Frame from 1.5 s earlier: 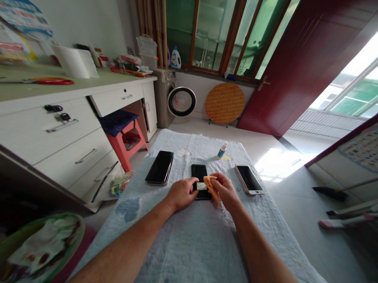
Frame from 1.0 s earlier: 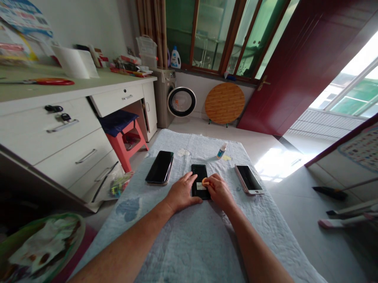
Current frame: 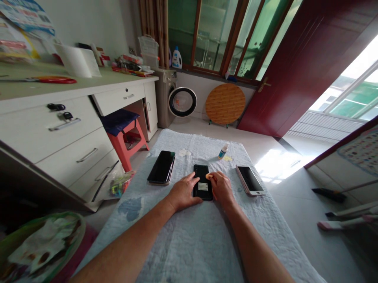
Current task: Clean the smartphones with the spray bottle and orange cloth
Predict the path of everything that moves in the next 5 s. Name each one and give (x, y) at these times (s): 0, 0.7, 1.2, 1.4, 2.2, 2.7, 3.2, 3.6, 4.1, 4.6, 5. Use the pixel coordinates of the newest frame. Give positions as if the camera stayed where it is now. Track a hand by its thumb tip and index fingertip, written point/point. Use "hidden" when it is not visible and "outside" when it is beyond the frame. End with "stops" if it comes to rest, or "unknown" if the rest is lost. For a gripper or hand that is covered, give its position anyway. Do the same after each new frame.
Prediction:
orange cloth: (209, 178) (217, 208) (213, 189) (211, 180) (204, 163) (193, 163) (206, 163) (196, 162) (202, 162) (208, 165) (209, 174)
right hand: (211, 176)/(206, 177) (211, 193)/(212, 201) (210, 176)/(208, 180) (210, 170)/(207, 170) (206, 163)/(203, 163) (196, 162)/(192, 163) (208, 163)/(205, 164) (198, 162)/(195, 163) (203, 162)/(201, 163) (208, 162)/(207, 165) (209, 172)/(208, 175)

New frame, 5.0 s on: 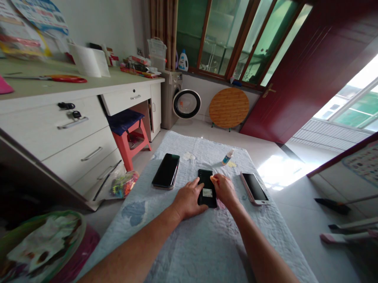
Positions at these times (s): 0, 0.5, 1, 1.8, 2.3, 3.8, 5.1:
orange cloth: (214, 180) (214, 201) (208, 171) hidden hidden hidden hidden
left hand: (206, 209)/(204, 185) (206, 208)/(204, 184) (207, 208)/(204, 185) (207, 207)/(199, 170) (206, 206)/(195, 168) (206, 206)/(197, 169) (208, 208)/(204, 184)
right hand: (213, 178)/(212, 181) (214, 199)/(212, 203) (209, 170)/(207, 173) (198, 172)/(197, 175) (198, 192)/(197, 194) (200, 195)/(198, 197) (205, 174)/(203, 177)

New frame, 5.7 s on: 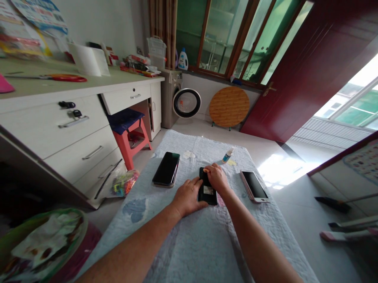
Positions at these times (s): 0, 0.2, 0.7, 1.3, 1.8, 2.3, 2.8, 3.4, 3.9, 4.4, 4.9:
orange cloth: (206, 170) (212, 169) (208, 172) (208, 184) (209, 169) (205, 183) (204, 178) (204, 196) (210, 187) (210, 171) (212, 175)
right hand: (207, 170)/(204, 172) (213, 169)/(210, 171) (210, 171)/(207, 175) (210, 184)/(205, 187) (211, 170)/(209, 174) (208, 184)/(203, 187) (206, 177)/(202, 183) (204, 197)/(200, 201) (211, 185)/(207, 189) (212, 171)/(208, 174) (213, 175)/(209, 177)

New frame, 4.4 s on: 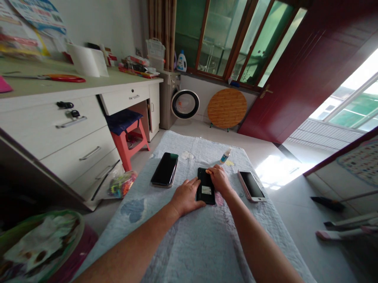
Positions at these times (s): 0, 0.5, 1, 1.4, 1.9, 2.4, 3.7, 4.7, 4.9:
orange cloth: (209, 171) (210, 175) (212, 197) (201, 196) (209, 192) (200, 193) (206, 196) (213, 182) (215, 184)
right hand: (210, 171)/(206, 174) (211, 175)/(207, 177) (213, 195)/(211, 202) (203, 197)/(201, 201) (210, 192)/(209, 195) (202, 193)/(200, 197) (206, 196)/(203, 199) (214, 182)/(210, 184) (215, 184)/(212, 187)

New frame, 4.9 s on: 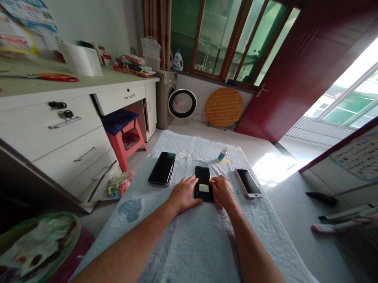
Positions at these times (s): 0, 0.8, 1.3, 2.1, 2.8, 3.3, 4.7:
orange cloth: (212, 182) (215, 186) (216, 186) (217, 185) (218, 184) (224, 195) (235, 192)
left hand: (201, 202)/(199, 179) (201, 202)/(200, 183) (203, 200)/(200, 182) (203, 203)/(200, 180) (202, 199)/(201, 181) (197, 185)/(197, 178) (196, 180)/(195, 176)
right hand: (213, 181)/(209, 184) (215, 184)/(212, 185) (214, 183)/(212, 186) (215, 184)/(212, 185) (214, 183)/(212, 184) (222, 182)/(220, 181) (199, 189)/(203, 180)

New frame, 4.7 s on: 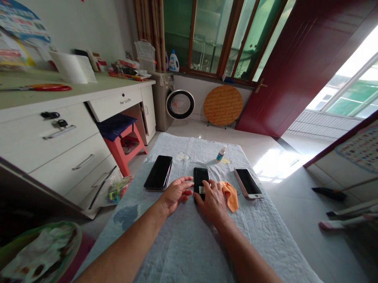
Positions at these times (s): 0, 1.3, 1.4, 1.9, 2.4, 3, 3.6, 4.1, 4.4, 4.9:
black smartphone with a white label on its back: (201, 183) (203, 185) (202, 186) (202, 189) (202, 187) (222, 176) (247, 176) stops
left hand: (193, 183)/(193, 179) (199, 187)/(201, 181) (196, 185)/(199, 180) (190, 185)/(193, 177) (189, 184)/(193, 175) (187, 182)/(188, 170) (189, 183)/(190, 172) stops
right hand: (197, 193)/(201, 183) (210, 186)/(205, 179) (211, 186)/(207, 179) (208, 190)/(209, 183) (199, 194)/(205, 179) (221, 184)/(227, 167) (243, 180)/(254, 170) (243, 181)/(254, 173) stops

